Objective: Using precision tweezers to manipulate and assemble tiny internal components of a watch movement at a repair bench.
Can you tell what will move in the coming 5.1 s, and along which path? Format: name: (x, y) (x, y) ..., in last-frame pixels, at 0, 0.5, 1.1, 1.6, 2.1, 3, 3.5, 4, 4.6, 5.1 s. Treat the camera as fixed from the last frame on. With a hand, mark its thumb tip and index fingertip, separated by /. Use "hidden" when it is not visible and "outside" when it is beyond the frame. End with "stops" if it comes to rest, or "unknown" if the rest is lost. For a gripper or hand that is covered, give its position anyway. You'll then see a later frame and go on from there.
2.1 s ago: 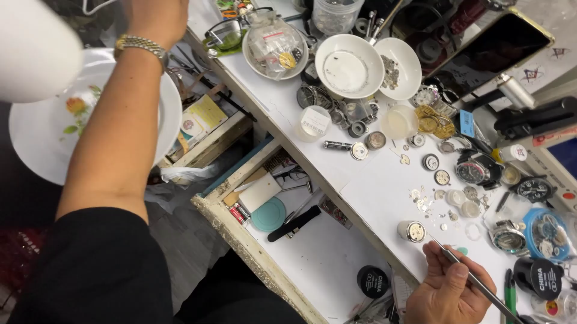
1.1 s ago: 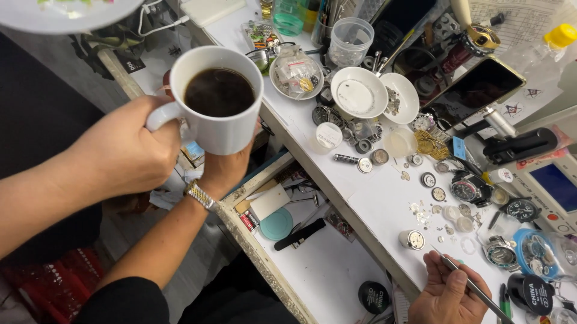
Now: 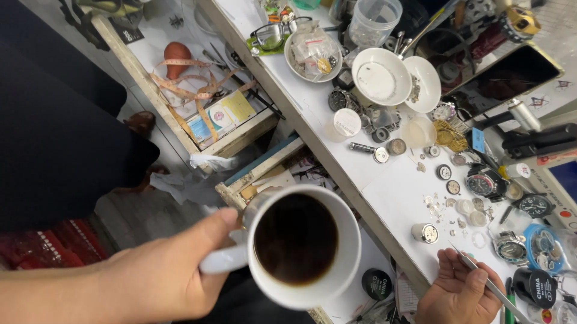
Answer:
long steel tweezers: (491, 286) (488, 284) (492, 286) (486, 283) (462, 241) (466, 254) (466, 254) (468, 256) (495, 291) (467, 259)
left hand: (229, 254)/(240, 229) (304, 214)/(302, 213) (304, 209)/(301, 211) (218, 274)/(228, 231) (110, 115)/(97, 125) (304, 221)/(300, 217) (306, 222)/(302, 217) (306, 225)/(304, 218) (307, 222)/(309, 213) (305, 227)/(307, 216)
right hand: (484, 270)/(480, 266) (484, 272)/(478, 268) (483, 269)/(480, 265) (484, 272)/(482, 267) (475, 239)/(473, 235) (482, 261)/(478, 253) (483, 263)/(478, 254) (484, 265)/(482, 258) (484, 273)/(482, 267) (480, 266)/(478, 261)

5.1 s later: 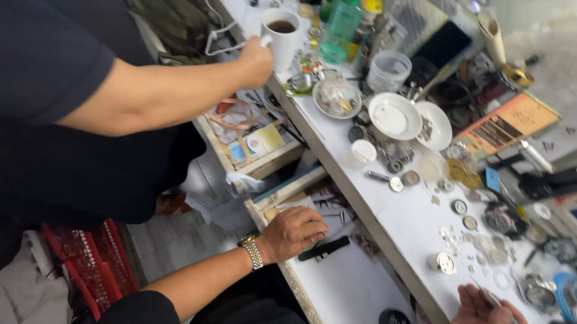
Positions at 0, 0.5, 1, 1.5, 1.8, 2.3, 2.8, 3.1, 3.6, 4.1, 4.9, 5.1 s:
long steel tweezers: (490, 298) (509, 313) outside outside (505, 322) (502, 323) stops
small purple-capped screwdriver: hidden hidden (443, 226) (447, 237) (446, 241) stops
left hand: (325, 237)/(326, 229) (357, 234)/(368, 224) (450, 235)/(456, 231) (456, 247)/(457, 242) stops
right hand: (505, 305)/(503, 300) (508, 302)/(509, 300) (490, 310)/(501, 305) (486, 297)/(489, 293) (478, 293)/(483, 289) (473, 291)/(478, 286) stops

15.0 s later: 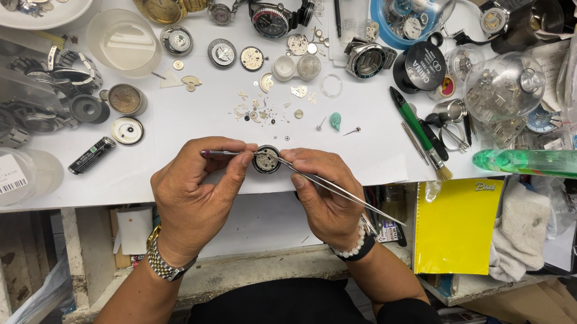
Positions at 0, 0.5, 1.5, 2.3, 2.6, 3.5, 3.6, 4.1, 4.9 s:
small purple-capped screwdriver: (230, 153) (230, 153) (230, 153) (229, 153) (229, 153) (229, 155) (229, 154) (230, 155) (222, 165)

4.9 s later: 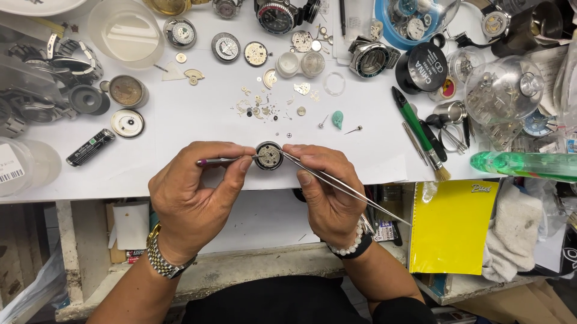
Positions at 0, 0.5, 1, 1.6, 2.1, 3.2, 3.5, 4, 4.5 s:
long steel tweezers: (344, 187) (341, 191) (341, 193) stops
small purple-capped screwdriver: (226, 160) (235, 155) (237, 157) (237, 157) (236, 158) (236, 153) stops

